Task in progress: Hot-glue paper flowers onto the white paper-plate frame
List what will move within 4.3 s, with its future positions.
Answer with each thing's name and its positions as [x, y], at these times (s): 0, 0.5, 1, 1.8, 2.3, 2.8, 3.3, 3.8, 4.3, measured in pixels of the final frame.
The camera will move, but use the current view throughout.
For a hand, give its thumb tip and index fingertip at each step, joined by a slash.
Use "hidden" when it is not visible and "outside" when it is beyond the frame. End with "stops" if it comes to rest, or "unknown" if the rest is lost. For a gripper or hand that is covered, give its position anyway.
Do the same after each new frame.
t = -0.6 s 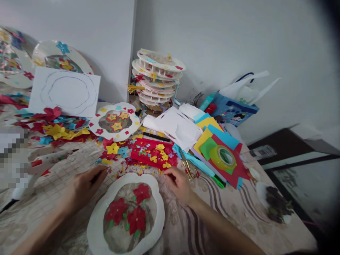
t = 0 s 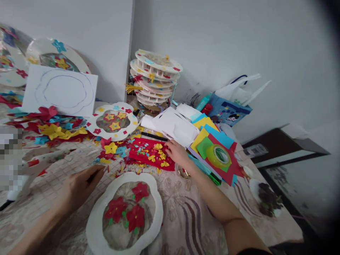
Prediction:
white hot glue gun: [29, 169] [29, 169] [29, 169] [29, 169] [29, 167] [68, 175] [106, 183] [108, 179] [108, 180]
small red paper flower: hidden hidden [168, 143] [160, 162] [153, 170] [144, 182] stops
left hand: [105, 173]/[106, 171] [103, 173]/[104, 170] [101, 172]/[102, 169] [19, 193]/outside [41, 179]/[32, 185] unknown
right hand: [167, 150]/[165, 148] [168, 150]/[165, 149] [171, 147]/[167, 146] [160, 161]/[160, 160] [154, 170]/[155, 170] [147, 182]/[146, 182] stops

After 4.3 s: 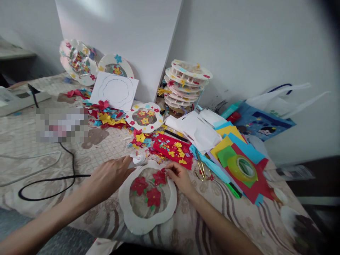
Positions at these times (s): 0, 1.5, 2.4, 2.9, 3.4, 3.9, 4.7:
white hot glue gun: [139, 159] [91, 150] stops
small red paper flower: [164, 169] [146, 162] stops
left hand: [134, 168]/[129, 170] [92, 157]/[87, 156] [92, 157]/[90, 151] [93, 158]/[90, 153] [92, 158]/[90, 154] stops
right hand: [166, 170]/[166, 171] [150, 166]/[146, 164] [153, 163]/[147, 166] [156, 162]/[148, 165] [153, 165]/[144, 166] [154, 164]/[144, 163] [155, 167]/[144, 165]

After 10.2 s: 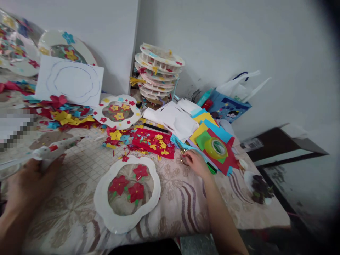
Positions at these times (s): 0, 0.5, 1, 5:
white hot glue gun: hidden [48, 153] hidden outside
small red paper flower: hidden [181, 161] [154, 178] [166, 188]
right hand: [187, 157]/[184, 157] [177, 160]/[173, 159] [160, 181]/[155, 181] [171, 189]/[169, 187]

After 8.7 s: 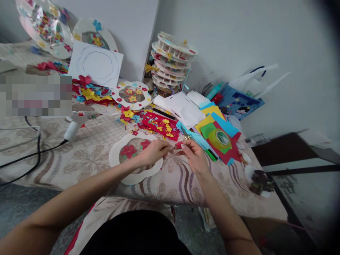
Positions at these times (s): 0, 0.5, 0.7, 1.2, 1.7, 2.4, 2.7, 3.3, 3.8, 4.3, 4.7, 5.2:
small red paper flower: [178, 145] [175, 144] [142, 169] [132, 179] stops
left hand: [173, 149]/[167, 157] [114, 141]/[118, 149] [100, 158]/[103, 162] [106, 173]/[107, 172] [105, 178]/[107, 176] [125, 196]/[132, 181] [124, 194]/[132, 180] [122, 195]/[131, 184] [122, 193]/[130, 179] [121, 193]/[131, 177] [118, 192]/[124, 173] [115, 192]/[120, 174]
right hand: [182, 145]/[181, 145] [178, 147]/[178, 146] [149, 174]/[143, 174] [140, 184]/[133, 182] [140, 187]/[132, 185] [144, 184]/[132, 180] [145, 183]/[134, 181] [143, 186]/[134, 184] [145, 184]/[135, 180] [144, 183]/[133, 178] [143, 182]/[131, 176] [145, 186]/[132, 181]

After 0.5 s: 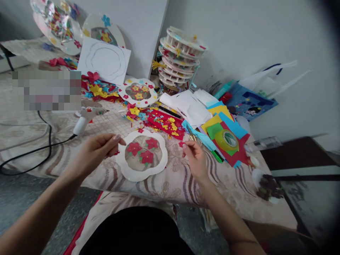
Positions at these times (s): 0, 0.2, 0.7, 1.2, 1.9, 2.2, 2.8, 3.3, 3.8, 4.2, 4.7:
small red paper flower: [181, 144] [147, 167] [137, 176] stops
left hand: [121, 138]/[124, 146] [107, 154]/[109, 158] [112, 168]/[113, 168] [111, 174]/[113, 171] [129, 192]/[137, 179] [129, 191]/[136, 177] [126, 191]/[136, 181] [127, 189]/[135, 176] [125, 190]/[136, 174] [123, 188]/[129, 170] [120, 188]/[125, 170]
right hand: [184, 147]/[184, 146] [154, 172]/[148, 172] [144, 181]/[138, 179] [145, 184]/[136, 182] [149, 181]/[137, 177] [149, 181]/[139, 178] [148, 183]/[139, 181] [150, 182]/[140, 178] [148, 180]/[138, 176] [148, 180]/[136, 173] [149, 184]/[137, 178]

